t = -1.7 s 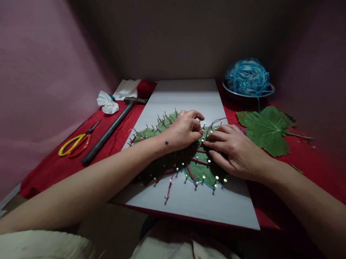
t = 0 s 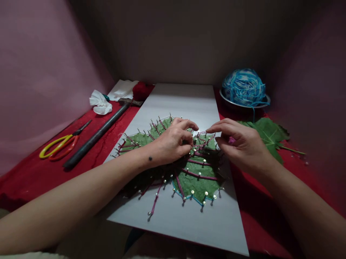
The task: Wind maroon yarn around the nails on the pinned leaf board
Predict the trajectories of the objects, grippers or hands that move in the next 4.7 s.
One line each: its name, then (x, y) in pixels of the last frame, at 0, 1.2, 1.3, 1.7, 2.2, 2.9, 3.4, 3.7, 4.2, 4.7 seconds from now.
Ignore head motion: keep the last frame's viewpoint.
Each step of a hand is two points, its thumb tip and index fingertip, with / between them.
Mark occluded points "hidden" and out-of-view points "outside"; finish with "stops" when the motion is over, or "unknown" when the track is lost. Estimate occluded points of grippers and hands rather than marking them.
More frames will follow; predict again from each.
maroon yarn strand: (202, 134) (216, 135) (217, 135) (202, 144) (198, 144) (200, 145) (203, 149) (203, 149) (208, 148) (205, 150)
left hand: (189, 144)/(191, 151) (191, 145)/(191, 152) (191, 145)/(191, 152) (190, 144)/(191, 152) (191, 142)/(194, 149) (195, 141)/(198, 147) (198, 143)/(195, 150) (191, 147)/(195, 150) (199, 150)/(196, 154) (194, 146)/(198, 144)
right hand: (220, 137)/(207, 136) (235, 126)/(229, 130) (237, 127)/(230, 131) (207, 145)/(199, 146) (202, 143)/(200, 148) (204, 144)/(198, 146) (215, 151)/(211, 159) (217, 151)/(208, 158) (218, 152)/(210, 158) (217, 153)/(211, 157)

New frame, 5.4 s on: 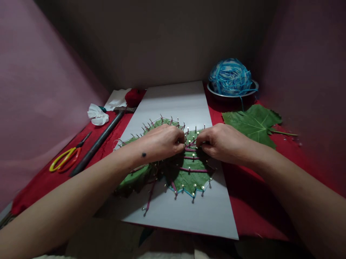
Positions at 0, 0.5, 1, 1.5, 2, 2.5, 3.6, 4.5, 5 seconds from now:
maroon yarn strand: (192, 146) (191, 146) (192, 146) (191, 145) (192, 143) (186, 137) (182, 138) (187, 141) (187, 141)
left hand: (182, 144)/(182, 149) (180, 143)/(184, 147) (175, 149)/(186, 151) (181, 144)/(185, 145) (182, 144)/(182, 151) (187, 147)/(180, 153) (184, 150)/(179, 156) (176, 145)/(185, 142) (171, 143)/(183, 142)
right hand: (206, 145)/(201, 151) (207, 147)/(205, 154) (206, 146)/(204, 153) (207, 147)/(200, 152) (203, 141)/(199, 146) (194, 131)/(189, 136) (190, 135)/(189, 140) (201, 138)/(192, 145) (199, 139)/(191, 144)

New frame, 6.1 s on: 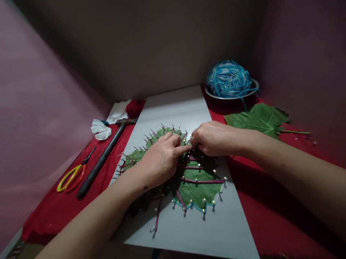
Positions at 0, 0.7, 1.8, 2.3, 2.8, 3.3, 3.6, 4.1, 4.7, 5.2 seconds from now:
maroon yarn strand: (192, 149) (194, 142) (190, 143) (191, 145) (192, 143) (193, 141) (194, 142) (195, 140) (191, 141) (192, 141)
left hand: (179, 150)/(193, 149) (180, 155)/(192, 152) (179, 156)/(190, 154) (173, 150)/(189, 149) (181, 144)/(192, 143) (182, 145)/(193, 143) (181, 145)/(194, 143) (181, 145)/(192, 143) (181, 148)/(188, 148) (181, 146)/(191, 142)
right hand: (203, 146)/(197, 152) (200, 135)/(196, 140) (199, 138)/(197, 144) (200, 143)/(198, 149) (202, 142)/(196, 147) (201, 140)/(198, 143) (200, 138)/(196, 142) (200, 137)/(197, 139) (193, 134)/(194, 137) (200, 141)/(197, 144)

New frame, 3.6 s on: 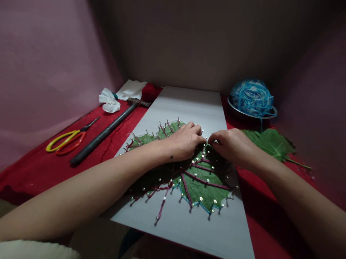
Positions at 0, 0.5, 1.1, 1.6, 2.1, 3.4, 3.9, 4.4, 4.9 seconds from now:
maroon yarn strand: (208, 144) (209, 143) (205, 143) (206, 143) (205, 143) (214, 145) (206, 142) (206, 148) (206, 153)
left hand: (195, 143)/(206, 145) (196, 143)/(205, 144) (195, 146)/(199, 148) (195, 144)/(204, 144) (193, 143)/(204, 144) (197, 141)/(203, 145) (194, 140)/(204, 144) (197, 142)/(204, 146) (196, 141)/(202, 147)
right hand: (215, 142)/(208, 145) (216, 141)/(210, 142) (210, 136)/(208, 139) (215, 145)/(208, 147) (214, 144)/(206, 145) (219, 145)/(215, 144) (209, 141)/(208, 144) (210, 148)/(207, 151) (212, 154)/(208, 155)

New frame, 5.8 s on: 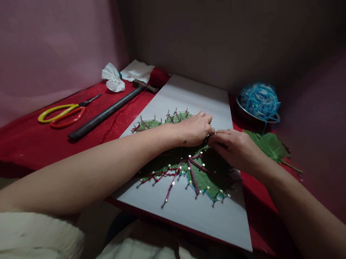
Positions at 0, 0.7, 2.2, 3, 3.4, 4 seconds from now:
maroon yarn strand: (210, 142) (212, 148) (216, 150) (217, 147) stops
left hand: (207, 134)/(208, 140) (206, 134)/(206, 141) (202, 140)/(204, 151) (201, 139)/(208, 149) (206, 141)/(209, 149) (216, 147)/(208, 151)
right hand: (213, 142)/(208, 146) (219, 147)/(215, 154) (224, 153)/(217, 155) (224, 145)/(220, 148) (224, 145)/(220, 147) (227, 146)/(220, 147)

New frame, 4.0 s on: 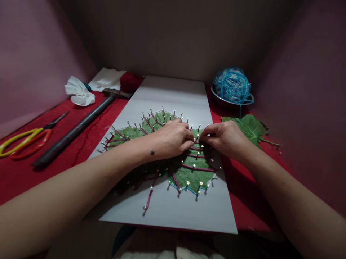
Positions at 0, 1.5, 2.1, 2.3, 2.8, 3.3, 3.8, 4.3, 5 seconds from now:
maroon yarn strand: (197, 140) (197, 139) (197, 138) (198, 139) (197, 137) (196, 142) (195, 139) (196, 134) (195, 131)
right hand: (206, 138)/(200, 140) (203, 138)/(200, 142) (204, 135)/(200, 138) (205, 135)/(201, 138) (205, 133)/(198, 135) (208, 143)/(200, 146) (200, 136)/(197, 141) (201, 131)/(195, 133) (201, 128)/(196, 128)

